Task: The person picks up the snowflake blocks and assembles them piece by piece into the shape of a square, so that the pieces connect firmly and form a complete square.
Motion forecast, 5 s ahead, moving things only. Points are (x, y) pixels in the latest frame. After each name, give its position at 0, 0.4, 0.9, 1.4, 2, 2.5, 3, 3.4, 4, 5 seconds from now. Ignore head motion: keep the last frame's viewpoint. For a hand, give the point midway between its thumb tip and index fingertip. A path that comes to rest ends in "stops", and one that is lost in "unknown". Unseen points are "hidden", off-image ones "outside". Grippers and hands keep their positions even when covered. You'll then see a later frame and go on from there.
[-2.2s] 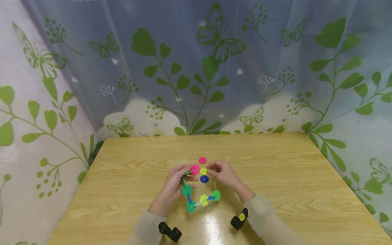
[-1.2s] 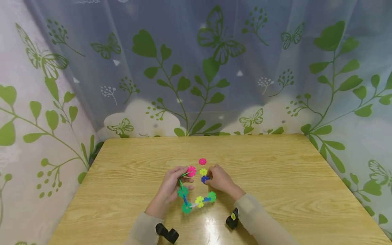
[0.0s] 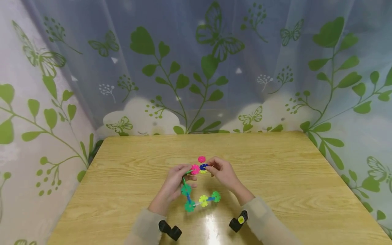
dark blue snowflake block: (203, 167) (205, 167) (205, 166) (207, 165) (202, 173) (201, 172) (197, 171) stops

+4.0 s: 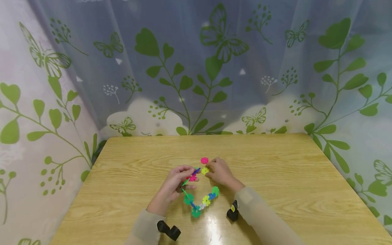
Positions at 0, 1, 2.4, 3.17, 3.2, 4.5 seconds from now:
multicolored snowflake block assembly: (190, 201) (192, 201) (191, 204) (188, 206) (189, 206) (199, 205)
dark blue snowflake block: (197, 171) (197, 171) (199, 175) (199, 179) stops

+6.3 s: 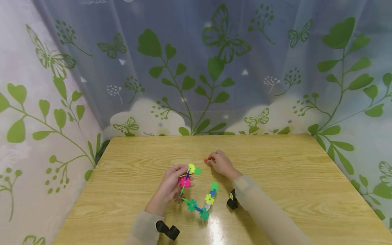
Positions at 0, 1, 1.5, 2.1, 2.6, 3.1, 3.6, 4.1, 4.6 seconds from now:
multicolored snowflake block assembly: (194, 201) (196, 200) (199, 198) (200, 197) (200, 198) (200, 195) (199, 194) (195, 194) (192, 194)
yellow snowflake block: (192, 168) (194, 168) (196, 167) (197, 167) (197, 167) (195, 167) (193, 168) (187, 169) (183, 170)
pink snowflake block: (206, 161) (204, 168) (203, 170) (203, 170) (202, 169) (201, 167) (199, 168) (193, 170) (189, 172)
right hand: (207, 159) (206, 166) (204, 169) (204, 169) (204, 169) (202, 167) (199, 167) (199, 160) (199, 164)

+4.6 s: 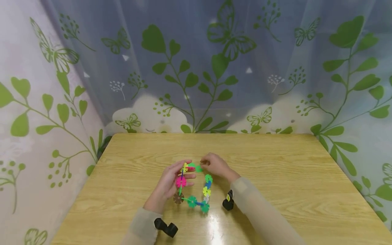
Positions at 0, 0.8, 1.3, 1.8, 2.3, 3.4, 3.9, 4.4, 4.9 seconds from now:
multicolored snowflake block assembly: (194, 192) (194, 192) (196, 187) (200, 184) stops
pink snowflake block: (191, 169) (192, 169) (192, 165) stops
green snowflake block: (198, 169) (207, 165) (210, 160) (201, 159) (202, 158) (202, 159) (202, 159) (201, 161) (200, 162)
right hand: (200, 162) (208, 162) (210, 156) (204, 155) (204, 154) (203, 155) (203, 155) (201, 158) (201, 158)

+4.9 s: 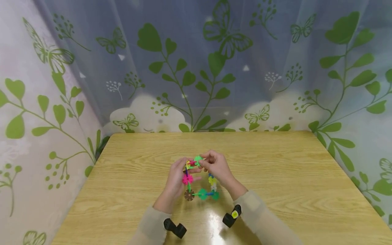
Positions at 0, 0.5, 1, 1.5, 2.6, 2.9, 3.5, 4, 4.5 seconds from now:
multicolored snowflake block assembly: (201, 184) (199, 185) (193, 184) (188, 185) (185, 184) (187, 184) (189, 184) (194, 184) (199, 186)
dark blue snowflake block: (186, 173) (185, 177) (179, 177) (173, 178) (170, 178) (172, 177) (174, 177) (179, 178) (184, 179)
yellow snowflake block: (187, 165) (184, 171) (177, 172) (173, 172) (169, 171) (171, 171) (175, 172) (180, 172) hidden
pink snowflake block: (192, 163) (188, 166) (183, 167) (178, 168) (174, 167) (176, 168) (179, 167) (184, 168) (189, 169)
green snowflake block: (198, 161) (194, 163) (189, 164) (185, 165) (180, 164) (183, 165) (186, 164) (190, 165) (196, 166)
green snowflake block: hidden hidden hidden (193, 166) (197, 164) (201, 162) (206, 159) (200, 163) (203, 164)
left hand: (191, 157) (191, 157) (186, 158) (179, 158) (176, 158) (178, 158) (182, 158) (186, 159) (193, 160)

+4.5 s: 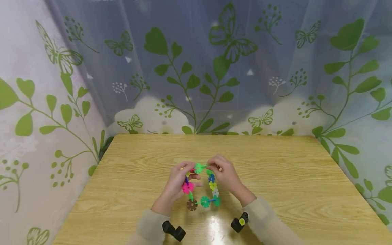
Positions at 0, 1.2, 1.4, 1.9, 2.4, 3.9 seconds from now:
right hand: (206, 164) (218, 163) (217, 165) (212, 167) (215, 164) (213, 168)

